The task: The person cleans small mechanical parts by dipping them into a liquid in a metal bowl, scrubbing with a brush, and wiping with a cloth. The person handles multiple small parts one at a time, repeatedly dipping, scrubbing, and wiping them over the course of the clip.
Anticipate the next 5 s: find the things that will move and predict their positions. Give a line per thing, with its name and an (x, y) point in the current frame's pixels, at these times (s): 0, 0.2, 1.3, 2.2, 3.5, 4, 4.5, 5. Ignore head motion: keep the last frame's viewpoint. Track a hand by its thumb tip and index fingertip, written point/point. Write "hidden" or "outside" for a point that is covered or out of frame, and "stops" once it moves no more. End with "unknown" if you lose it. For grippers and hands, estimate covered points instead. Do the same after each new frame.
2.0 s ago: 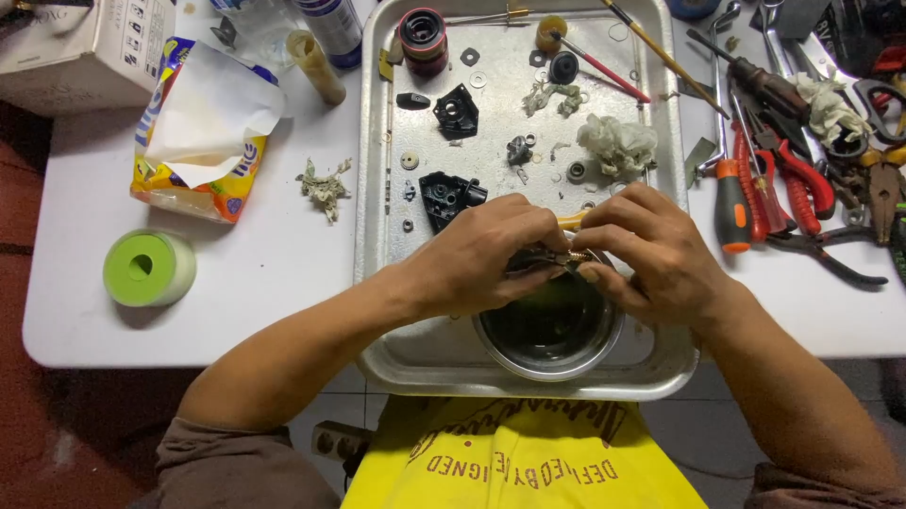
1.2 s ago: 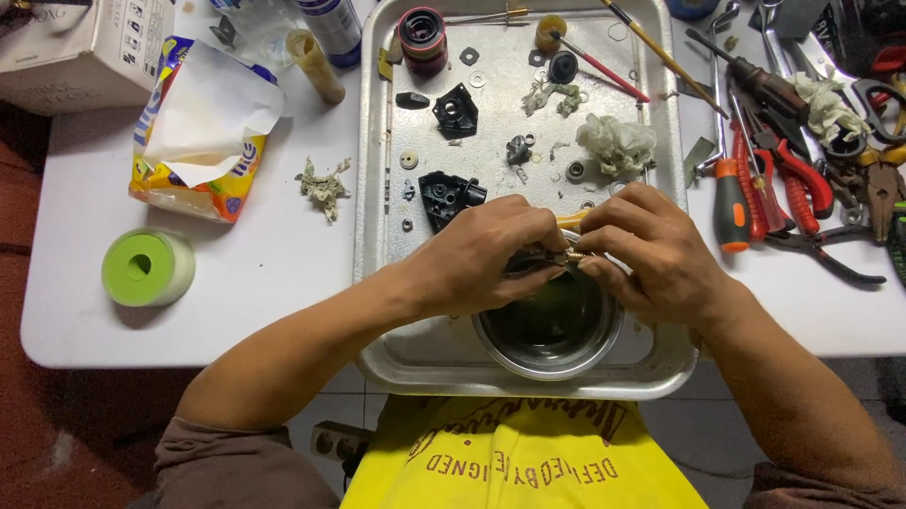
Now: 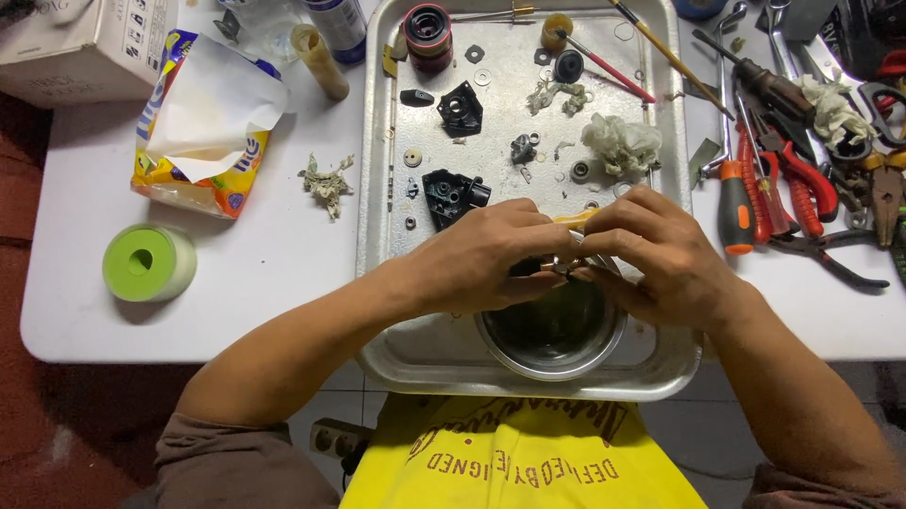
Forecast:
small brass shaft: (575, 264) (575, 265) (577, 266) (578, 273) (542, 321) (544, 315) hidden hidden
small silver bearing: (561, 264) (560, 265) (560, 264) (564, 276) (533, 317) (532, 314) (549, 303) hidden
round steel bowl: (551, 308) (551, 308) (551, 308) (551, 308) (549, 296) (547, 293) (552, 285) (553, 287)
left hand: (559, 275)/(572, 260) (557, 275)/(572, 262) (557, 277)/(569, 261) (537, 239)/(537, 206) (516, 245)/(521, 218) (516, 244)/(520, 219) (516, 275)/(526, 229) (540, 323)/(560, 291)
right hand: (575, 260)/(568, 249) (578, 258)/(566, 252) (579, 270)/(579, 254) (591, 272)/(592, 259) (550, 330)/(544, 322) (566, 322)/(545, 304) (578, 329)/(557, 301) (570, 295)/(574, 289)

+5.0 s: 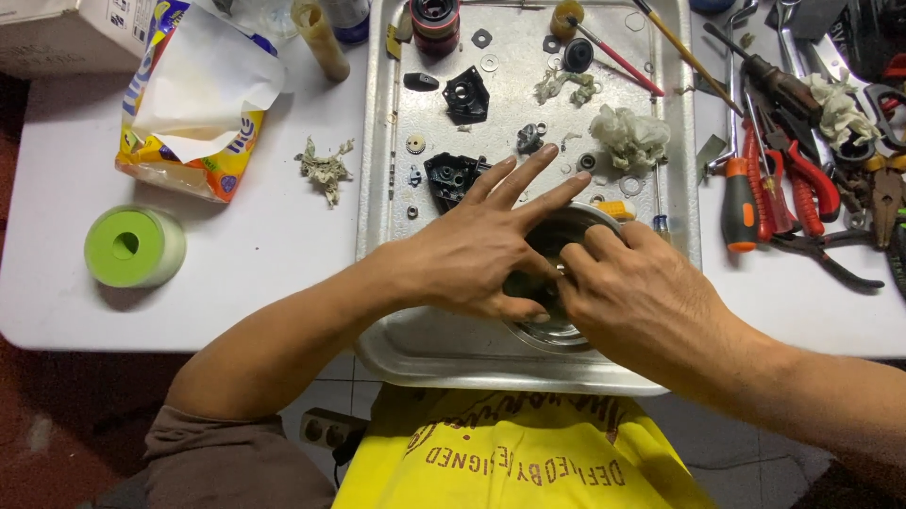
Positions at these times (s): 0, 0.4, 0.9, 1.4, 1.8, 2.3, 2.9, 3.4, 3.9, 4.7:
left hand: (546, 315)/(566, 283) (531, 295)/(526, 281) (537, 289)/(555, 276) (540, 290)/(575, 266) (546, 291)/(577, 266) (533, 284)/(563, 271) (540, 290)/(557, 273) (537, 293)/(556, 267) (521, 278)/(548, 263) (516, 279)/(531, 268)
right hand: (576, 287)/(580, 281) (572, 278)/(581, 282) (572, 293)/(562, 283) (545, 300)/(568, 283) (551, 309)/(560, 277) (570, 296)/(549, 283) (563, 302)/(545, 284) (546, 300)/(561, 282) (524, 310)/(544, 280) (551, 290)/(529, 278)

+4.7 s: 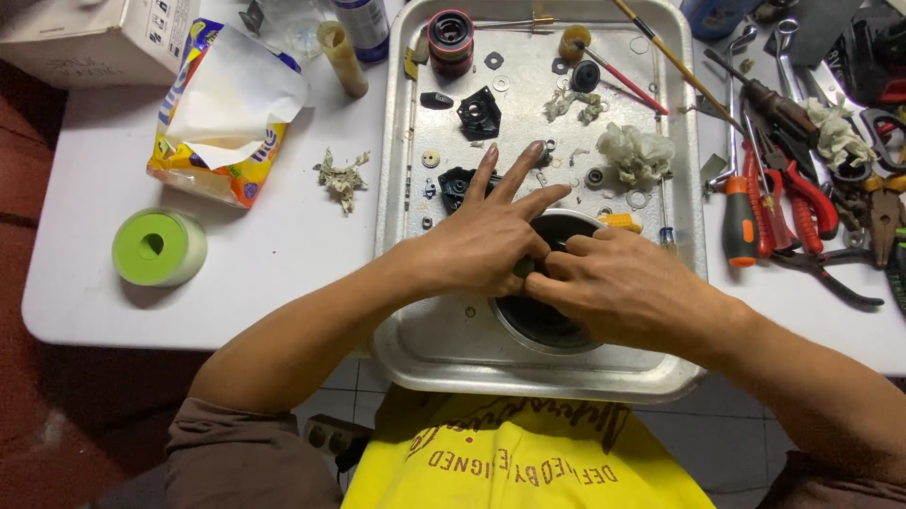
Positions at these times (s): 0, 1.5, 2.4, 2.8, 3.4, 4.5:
right hand: (557, 299)/(536, 286) (534, 309)/(559, 284) (552, 299)/(553, 281) (543, 304)/(540, 282) (542, 306)/(545, 279) (567, 289)/(562, 286)

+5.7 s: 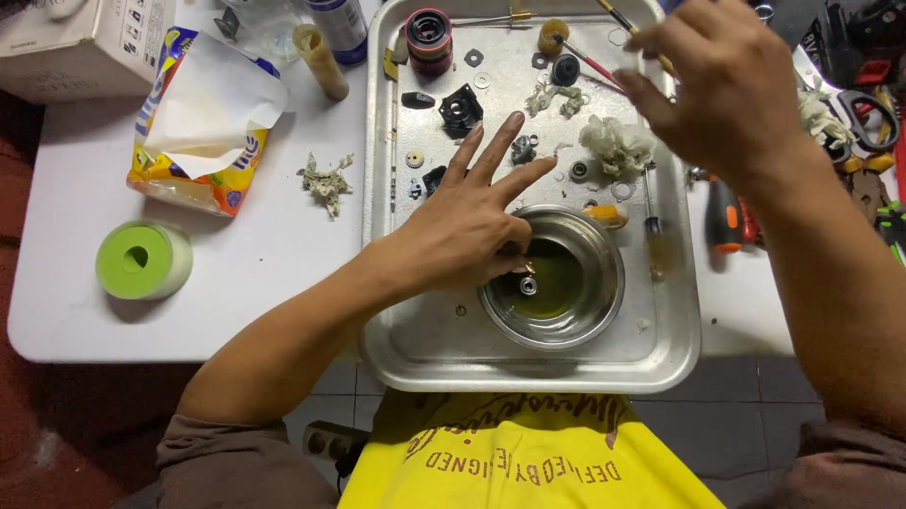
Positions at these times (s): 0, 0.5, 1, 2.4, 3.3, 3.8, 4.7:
long wooden-handled paintbrush: (654, 51) hidden hidden (706, 174) (711, 157) (710, 150) (709, 158)

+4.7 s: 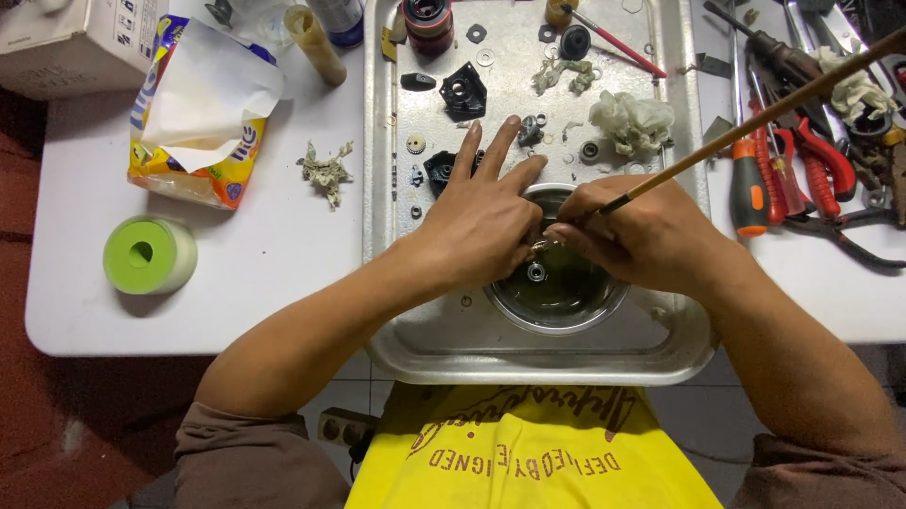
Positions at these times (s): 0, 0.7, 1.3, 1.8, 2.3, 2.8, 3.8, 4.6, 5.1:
long wooden-handled paintbrush: (733, 136) (721, 123) (728, 130) (731, 133) (730, 127) (727, 129) (711, 114) (726, 122) (722, 124)

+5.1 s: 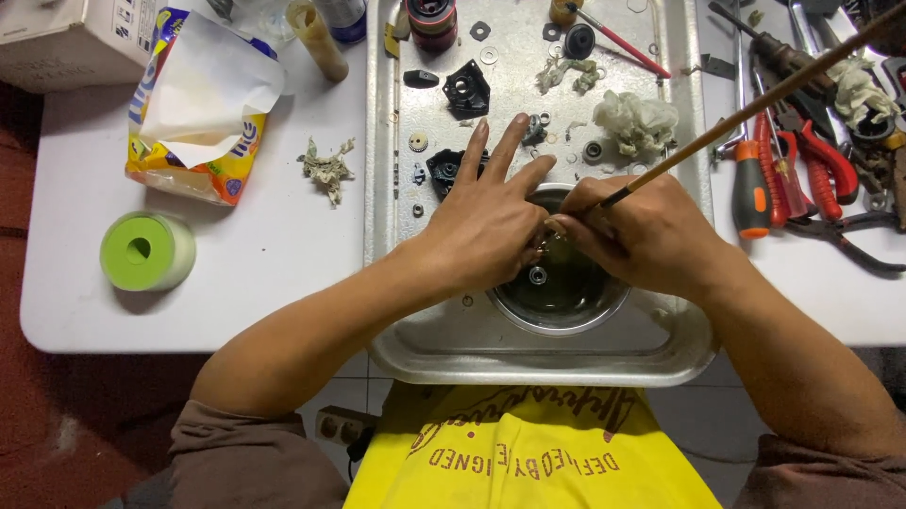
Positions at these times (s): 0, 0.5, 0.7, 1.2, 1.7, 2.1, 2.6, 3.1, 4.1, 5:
long wooden-handled paintbrush: (728, 126) (724, 129) (728, 127) (723, 128) (735, 135) (733, 142) (739, 167) (744, 231) (744, 249) (745, 241)
right hand: (560, 221)/(565, 217) (558, 228)/(563, 225) (561, 218)/(563, 214) (562, 225)/(565, 224) (558, 221)/(561, 217) (558, 225)/(561, 221) (559, 229)/(566, 228) (558, 238)/(566, 238) (554, 244)/(564, 249) (556, 244)/(564, 248)

